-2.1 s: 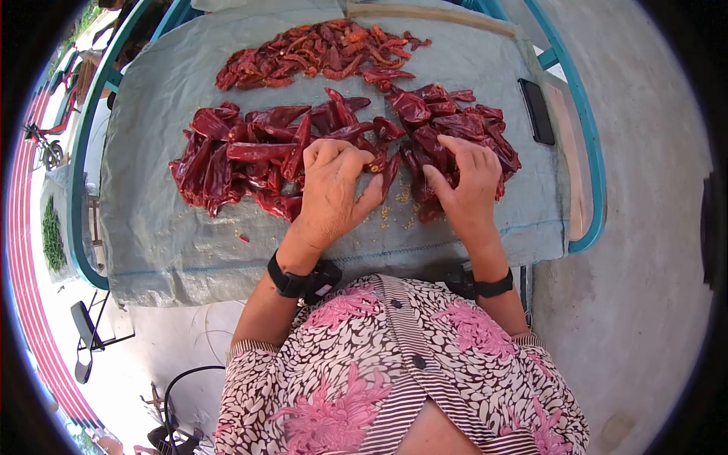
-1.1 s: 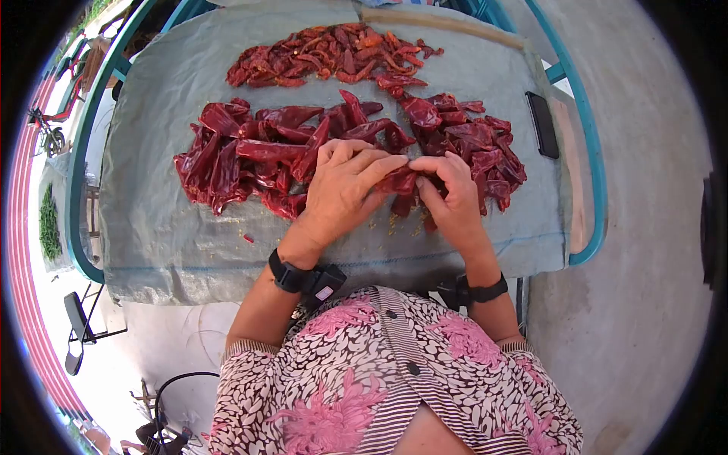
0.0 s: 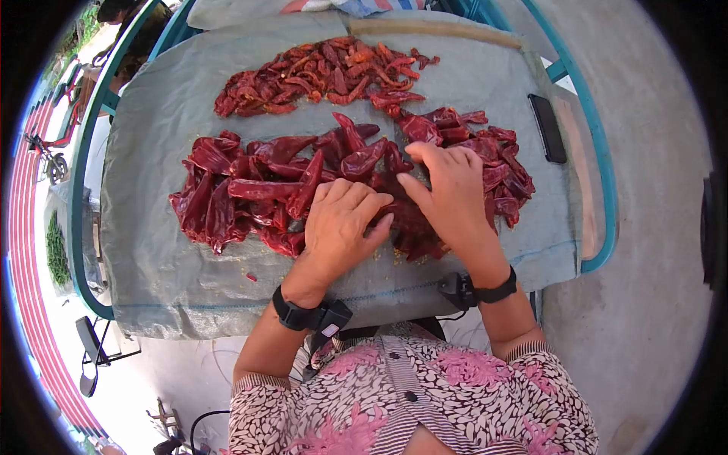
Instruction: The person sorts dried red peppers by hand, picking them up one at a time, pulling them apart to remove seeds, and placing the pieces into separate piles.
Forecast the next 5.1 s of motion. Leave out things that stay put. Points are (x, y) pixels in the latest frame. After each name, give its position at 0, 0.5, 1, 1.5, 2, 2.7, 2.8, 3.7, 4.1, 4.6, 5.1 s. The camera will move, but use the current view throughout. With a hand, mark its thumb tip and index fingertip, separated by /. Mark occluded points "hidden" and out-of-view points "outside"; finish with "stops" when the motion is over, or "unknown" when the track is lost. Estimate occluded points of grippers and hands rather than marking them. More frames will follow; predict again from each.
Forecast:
broad flat dark red pepper: hidden hidden hidden hidden hidden (443, 184) (439, 181) (405, 232) stops
glossy crimson pepper: hidden (385, 207) (388, 189) hidden hidden hidden hidden hidden hidden hidden hidden
shiny wrinkled red pepper: hidden hidden hidden (382, 177) (366, 191) (385, 188) (387, 189) hidden hidden hidden hidden
thin dark red pepper: hidden hidden hidden hidden hidden hidden hidden hidden (440, 143) (422, 173) (396, 144)
left hand: (384, 218)/(387, 199) (370, 208)/(377, 166) (370, 207)/(372, 179) (366, 205)/(359, 158) (366, 196)/(363, 172) (353, 203)/(371, 180) (351, 205)/(371, 181) (375, 202)/(369, 176) (364, 198)/(367, 179) (409, 185)/(411, 159) (390, 141)/(383, 132)
right hand: (410, 174)/(411, 151) (406, 213)/(393, 191) (427, 144)/(430, 124) (376, 195)/(384, 166) (394, 186)/(385, 176) (455, 180)/(460, 160) (450, 186)/(454, 159) (432, 168)/(440, 151) (450, 154)/(450, 144) (443, 176)/(448, 161) (467, 152)/(483, 129)

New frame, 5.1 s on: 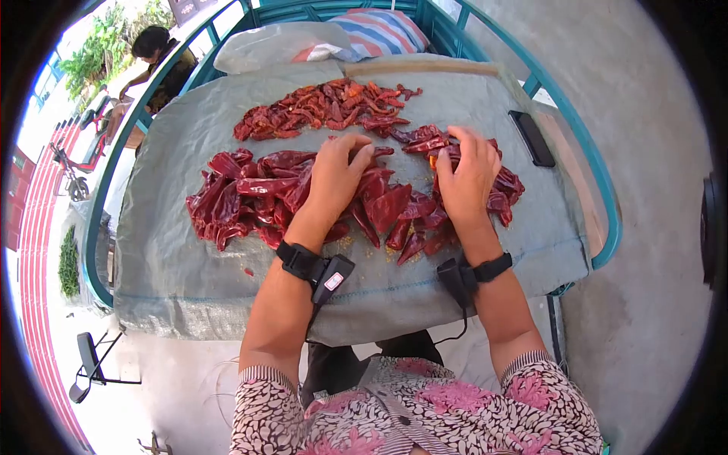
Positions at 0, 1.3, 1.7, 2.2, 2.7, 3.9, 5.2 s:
curved pointed red pepper: (438, 144) (383, 124) (382, 138) hidden hidden hidden hidden
slender pointed red pepper: hidden hidden hidden hidden (390, 123) (408, 141) hidden
left hand: (372, 147)/(368, 144) (380, 157)/(372, 126) (369, 154)/(369, 132) (394, 174)/(382, 162) (383, 160)/(368, 139) (389, 163)/(381, 135) (382, 163)/(381, 144)
right hand: (442, 153)/(451, 127) (392, 133)/(386, 124) (416, 126)/(418, 114) (392, 136)/(386, 110) (382, 133)/(380, 114) (409, 152)/(414, 140) (406, 152)/(408, 139)

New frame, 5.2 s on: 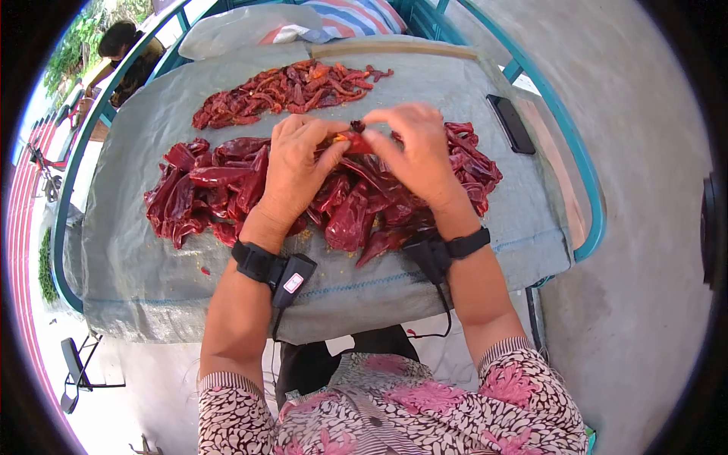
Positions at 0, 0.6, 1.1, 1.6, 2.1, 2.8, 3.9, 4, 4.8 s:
red pepper with orange patch: (354, 142) (331, 132) hidden hidden hidden hidden hidden hidden hidden
flat crimson pepper: hidden (421, 121) (365, 127) (343, 127) hidden hidden hidden hidden hidden
dried red pepper: hidden (400, 113) (400, 113) (400, 109) (353, 133) (347, 139) hidden hidden hidden
narrow glossy red pepper: hidden hidden hidden hidden hidden (427, 128) (384, 123) (375, 137) hidden
left hand: (343, 148)/(342, 127) (335, 143)/(335, 110) (343, 149)/(339, 132) (336, 139)/(324, 124) (336, 143)/(340, 115) (342, 149)/(344, 125) (349, 154)/(348, 117) (349, 154)/(348, 117) (345, 158)/(337, 146)
right hand: (369, 135)/(371, 121) (403, 122)/(406, 115) (399, 109)/(401, 104) (408, 130)/(414, 126) (380, 131)/(385, 117) (424, 110)/(427, 104) (381, 136)/(379, 114) (373, 148)/(367, 127) (442, 125)/(447, 100)

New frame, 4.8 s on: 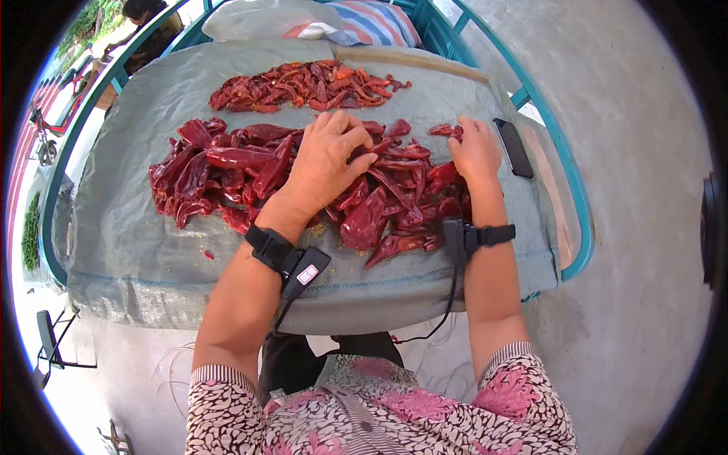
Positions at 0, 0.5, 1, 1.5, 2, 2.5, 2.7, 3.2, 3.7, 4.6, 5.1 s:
smooth bright red pepper: hidden hidden hidden (407, 159) (410, 128) (389, 138) (390, 147) (399, 166) (399, 166) (399, 166) hidden
long narrow red pepper: hidden hidden hidden hidden (436, 92) (455, 121) (428, 150) (423, 158) stops
plump glossy red pepper: hidden hidden hidden hidden hidden hidden (447, 179) (452, 175) (447, 174) (406, 195) (406, 195)
small dark red pepper: hidden hidden hidden hidden hidden hidden hidden hidden hidden (475, 162) (467, 147)
left hand: (368, 159)/(363, 146) (370, 159)/(370, 137) (371, 147)/(375, 133) (365, 139)/(368, 127) (386, 160)/(378, 131) (373, 149)/(381, 125) (374, 147)/(374, 116) (372, 149)/(373, 134) (372, 151)/(373, 136) stops
right hand: (453, 141)/(461, 119) (441, 138)/(435, 123) (427, 134)/(431, 117) (409, 153)/(414, 144) (444, 107)/(443, 103) (447, 129)/(445, 117) (452, 154)/(454, 139) (474, 171)/(469, 158) (461, 187)/(457, 165) (468, 163)/(482, 144) (461, 160)/(455, 137)

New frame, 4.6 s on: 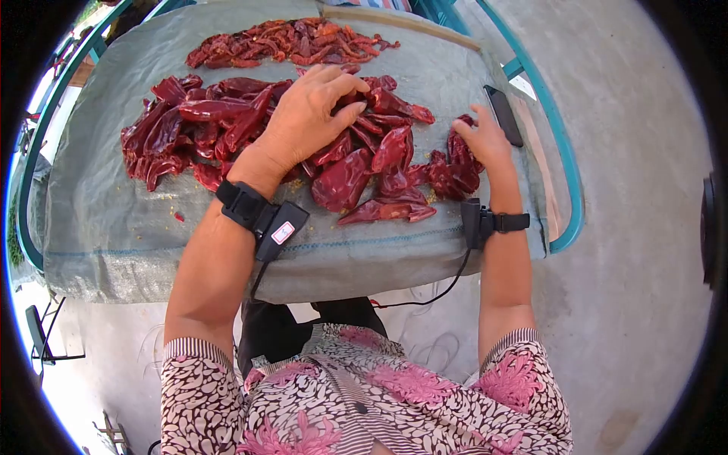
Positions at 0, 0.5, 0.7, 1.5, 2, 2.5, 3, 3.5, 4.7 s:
small dark red pepper: (464, 125) (456, 108) (429, 84) hidden hidden hidden hidden hidden hidden
red pepper with yellow stem end: hidden hidden hidden hidden (457, 174) (457, 174) (451, 178) (467, 128) (379, 95)
right hand: (457, 125)/(472, 108) (450, 121)/(444, 97) (438, 104)/(421, 83) (418, 129)/(427, 99) (443, 108)/(448, 82) (461, 139)/(455, 126) (451, 198)/(449, 159) (463, 146)/(464, 124) (434, 107)/(447, 83)

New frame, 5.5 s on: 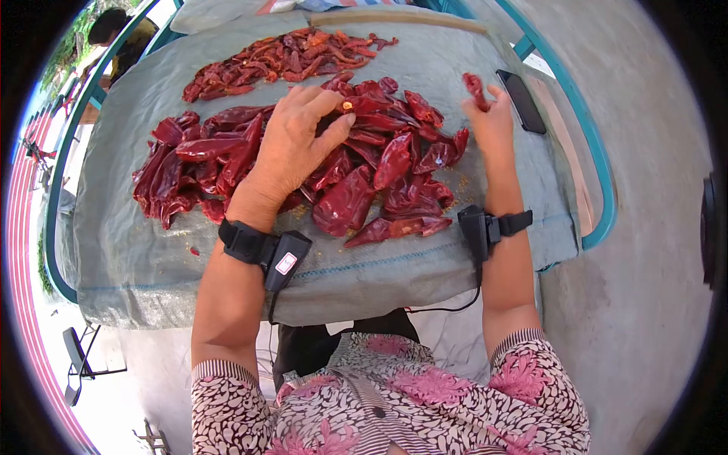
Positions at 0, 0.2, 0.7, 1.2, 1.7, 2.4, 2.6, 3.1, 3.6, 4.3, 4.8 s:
short conical red pepper: (475, 91) (424, 70) stops
slim tapered red pepper: hidden hidden (411, 85) (460, 94) (460, 90) (464, 84) stops
slim dried red pepper: hidden hidden hidden (422, 104) (424, 101) (441, 102) stops
small curved dark red pepper: hidden hidden hidden hidden hidden hidden hidden hidden (464, 165) (473, 120) hidden
left hand: (348, 121)/(340, 105) (351, 121)/(346, 106) (360, 133)/(360, 110) (338, 125)/(352, 109) (339, 124)/(353, 109) (334, 111)/(342, 93) (331, 110)/(341, 92) (329, 108)/(337, 90) stops
right hand: (461, 98)/(484, 85) (459, 90)/(476, 71) (417, 105)/(421, 86) (412, 116)/(428, 93) (455, 98)/(463, 86) (435, 106)/(439, 91) (422, 120)/(424, 109) (440, 115)/(442, 100) (469, 93)/(477, 84) (459, 128)/(464, 122) (443, 140)/(441, 121)

